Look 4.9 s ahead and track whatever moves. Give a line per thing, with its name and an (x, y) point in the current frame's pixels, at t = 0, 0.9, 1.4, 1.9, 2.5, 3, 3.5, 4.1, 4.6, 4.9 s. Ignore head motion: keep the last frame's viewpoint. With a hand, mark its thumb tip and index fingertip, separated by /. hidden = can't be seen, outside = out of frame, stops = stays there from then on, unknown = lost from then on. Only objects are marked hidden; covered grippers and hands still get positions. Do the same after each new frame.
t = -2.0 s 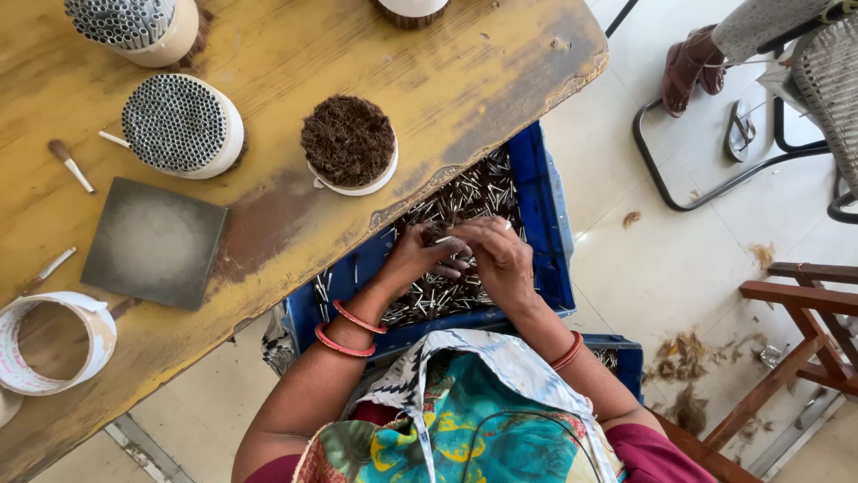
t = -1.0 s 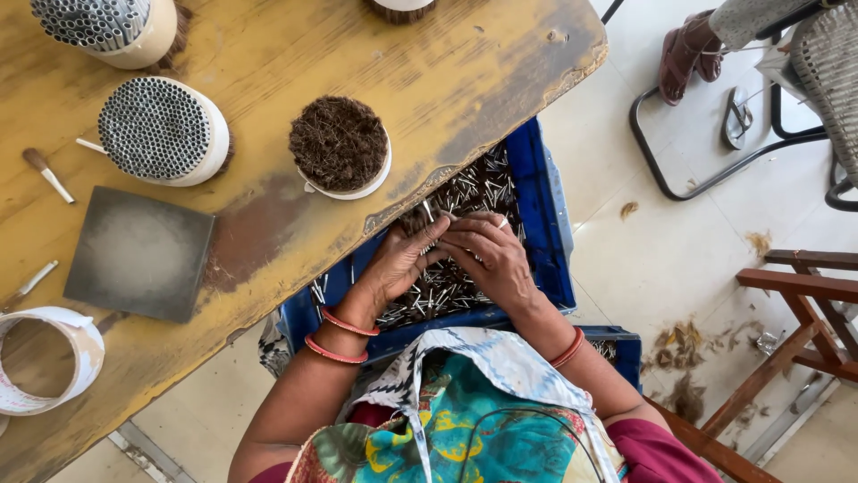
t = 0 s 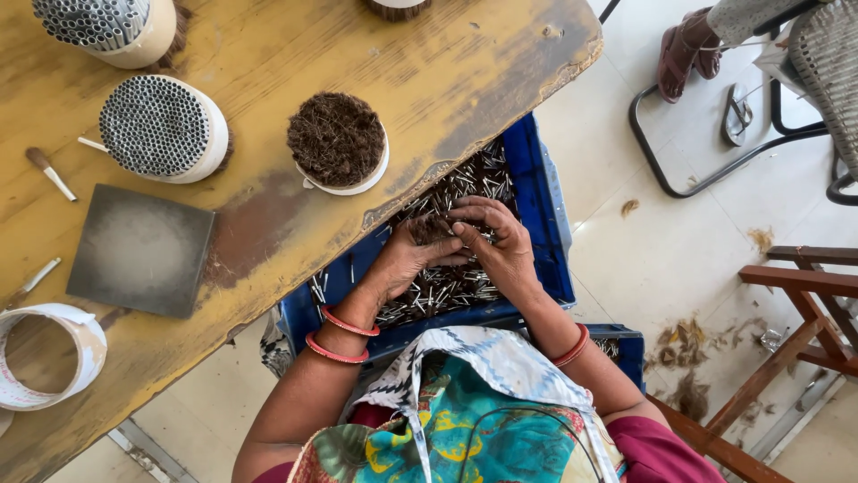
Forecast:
handful of small brush heads: (432, 228) (438, 231) (433, 232) (419, 226) (422, 227) (450, 241) (422, 243) (457, 241) (480, 170) (479, 88)
left hand: (457, 241)/(465, 227) (449, 243)/(450, 201) (442, 241)/(447, 233) (449, 241)/(453, 224) (444, 233)/(439, 218) (465, 255)/(466, 195) (449, 253)/(452, 234) (471, 272)/(476, 199) (476, 166)/(477, 151) (510, 118)/(462, 53)
right hand: (455, 228)/(454, 214) (440, 256)/(438, 240) (441, 265)/(434, 252) (421, 276)/(424, 211) (427, 263)/(429, 199) (465, 222)/(462, 216) (421, 279)/(412, 225) (462, 249)/(456, 229) (479, 227)/(480, 215) (471, 241)/(472, 229)

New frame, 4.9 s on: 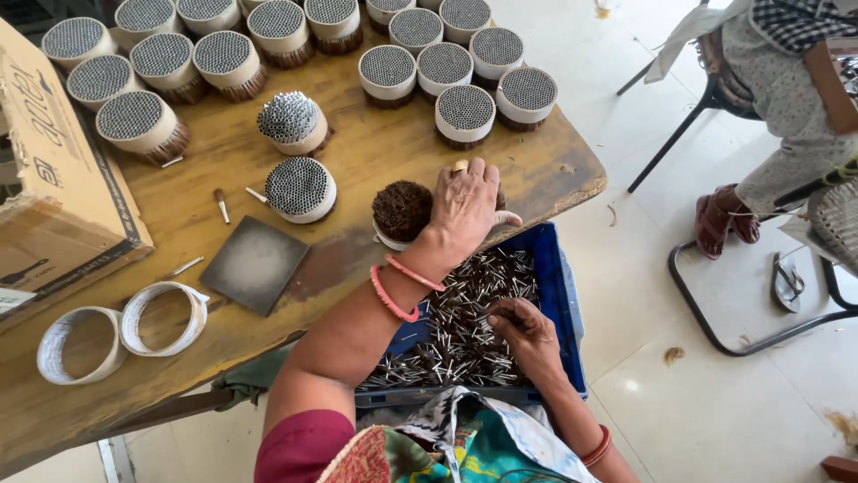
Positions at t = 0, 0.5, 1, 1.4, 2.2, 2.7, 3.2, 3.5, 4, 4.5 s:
ring-bound bundle of brown brush heads: (402, 215) (426, 199) (417, 207) (411, 201) (409, 195) (405, 188) (408, 191) (396, 201) (399, 192) (401, 191)
handful of small brush heads: (497, 201) (459, 181) stops
left hand: (521, 224)/(487, 179) (445, 247)/(408, 142) (440, 244)/(437, 167) (437, 245)/(425, 157) (443, 235)/(403, 128) (434, 226)/(371, 130) (433, 229)/(381, 136) (427, 243)/(393, 144) (407, 225)/(398, 166) (415, 221)/(384, 169)
right hand: (489, 320)/(491, 310) (467, 329)/(465, 322) (436, 224)/(428, 214) (437, 236)/(422, 219) (404, 274)/(402, 179) (436, 193)/(462, 103) (423, 191)/(434, 128) (396, 255)/(398, 175) (436, 214)/(438, 183) (437, 230)/(436, 216)

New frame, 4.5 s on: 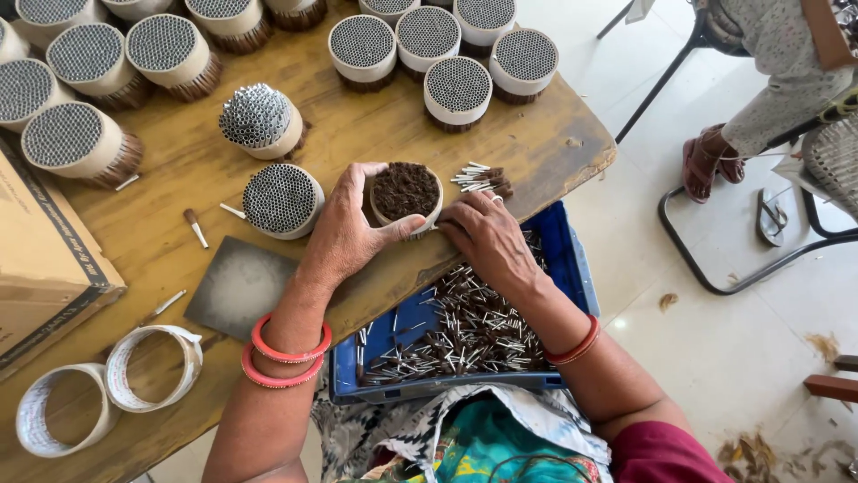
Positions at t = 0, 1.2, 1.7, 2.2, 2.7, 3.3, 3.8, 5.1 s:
ring-bound bundle of brown brush heads: (405, 196) (399, 196) (401, 200) (405, 199) (405, 208) (377, 199) (376, 197) (395, 213)
left hand: (421, 223)/(378, 168) (425, 230)/(369, 138) (427, 242)/(363, 137) (411, 242)/(388, 164) (410, 246)/(386, 163) (345, 148)/(388, 157) (335, 153)/(382, 154) (427, 238)/(384, 145)
right hand: (445, 229)/(442, 214) (443, 267)/(446, 256) (446, 203)/(450, 180) (421, 236)/(408, 153) (417, 244)/(407, 159) (471, 191)/(470, 149) (422, 222)/(429, 213) (474, 209)/(471, 178)

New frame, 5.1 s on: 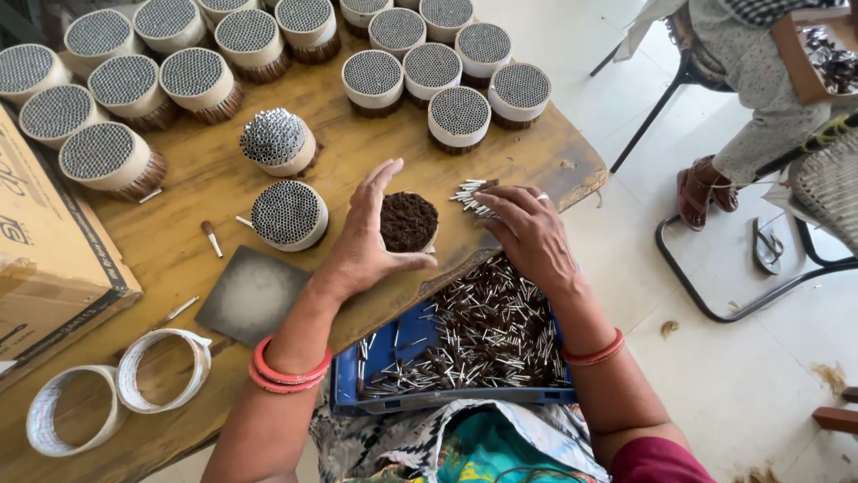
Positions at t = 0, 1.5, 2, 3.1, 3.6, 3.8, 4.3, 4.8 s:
ring-bound bundle of brown brush heads: (408, 224) (414, 206) (417, 217) (418, 208) (425, 218) stops
handful of small brush heads: (476, 197) (483, 191) (442, 210) (485, 189) stops
left hand: (437, 248)/(399, 161) (441, 237)/(385, 149) (454, 239)/(435, 175) (438, 248)/(392, 153) (443, 263)/(425, 177) (434, 254)/(416, 170) (439, 259)/(410, 163) (449, 264)/(415, 160)
right hand: (481, 222)/(479, 194) (504, 204)/(495, 189) (467, 215)/(464, 199) (486, 229)/(464, 226) (455, 245)/(431, 238) (445, 252)/(423, 235) (457, 255)/(426, 238) (444, 245)/(424, 237)

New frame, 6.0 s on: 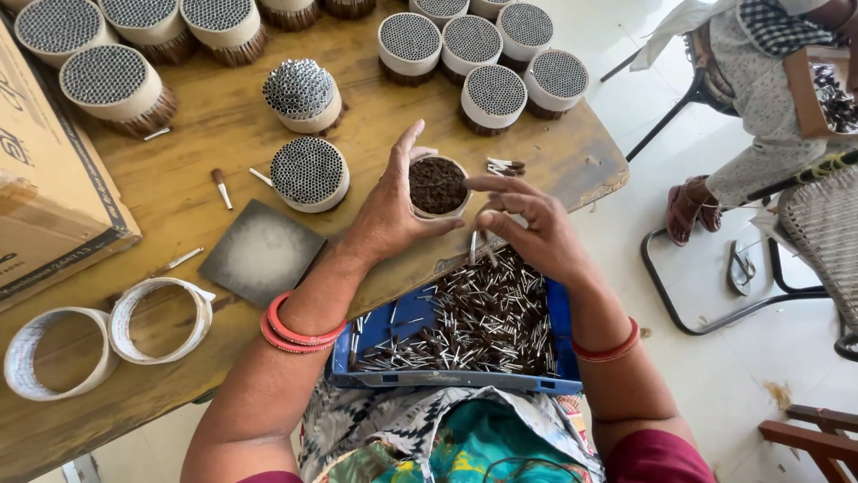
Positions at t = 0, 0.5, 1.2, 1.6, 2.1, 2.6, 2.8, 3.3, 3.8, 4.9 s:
ring-bound bundle of brown brush heads: (437, 188) (436, 193) (430, 196) (433, 192) (427, 194) (428, 193) (425, 183) (420, 188) (419, 176) (413, 204)
left hand: (463, 229)/(413, 121) (439, 233)/(400, 126) (425, 234)/(412, 156) (442, 222)/(428, 151) (444, 235)/(436, 144) (439, 238)/(403, 120) (446, 232)/(408, 119) (447, 228)/(387, 112) (441, 213)/(369, 109) (409, 242)/(397, 161)
right hand: (483, 221)/(480, 220) (447, 227)/(447, 131) (449, 221)/(442, 152) (463, 216)/(458, 162) (452, 230)/(425, 186) (425, 243)/(433, 140) (424, 219)/(426, 137) (403, 238)/(421, 130) (459, 154)/(467, 78) (419, 245)/(423, 158)

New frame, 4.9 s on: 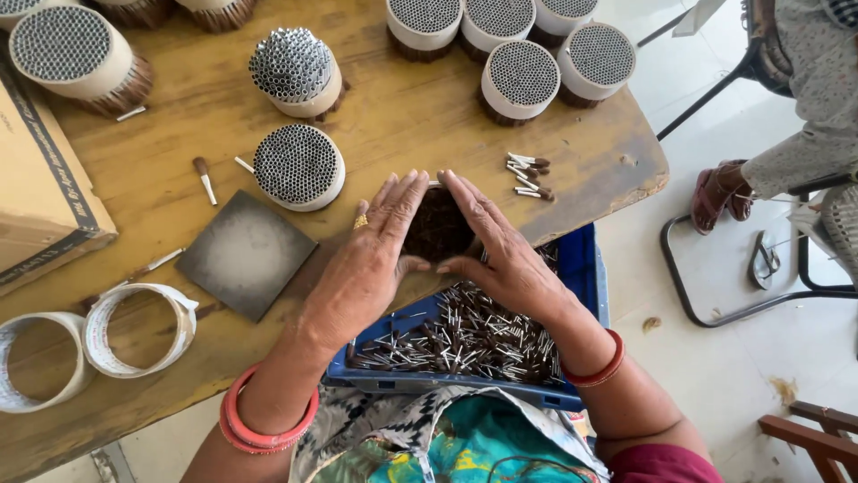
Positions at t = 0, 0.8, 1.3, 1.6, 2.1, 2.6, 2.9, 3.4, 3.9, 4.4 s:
ring-bound bundle of brown brush heads: (436, 225) (420, 215) (432, 232) (415, 218) (417, 215) (414, 208) (423, 215) (422, 224) (259, 249) (293, 243)
left hand: (428, 264)/(421, 176) (398, 258)/(396, 172) (418, 266)/(413, 189) (400, 252)/(401, 176) (406, 197)/(409, 170) (395, 244)/(399, 168) (400, 205)/(402, 170) (441, 268)/(408, 184) (307, 259)/(212, 213) (332, 260)/(258, 212)
right hand: (440, 271)/(451, 175) (447, 253)/(413, 171) (456, 268)/(431, 186) (443, 255)/(422, 177) (436, 262)/(414, 165) (439, 250)/(424, 170) (444, 264)/(420, 173) (445, 257)/(430, 181) (442, 348)/(431, 320) (446, 230)/(443, 210)

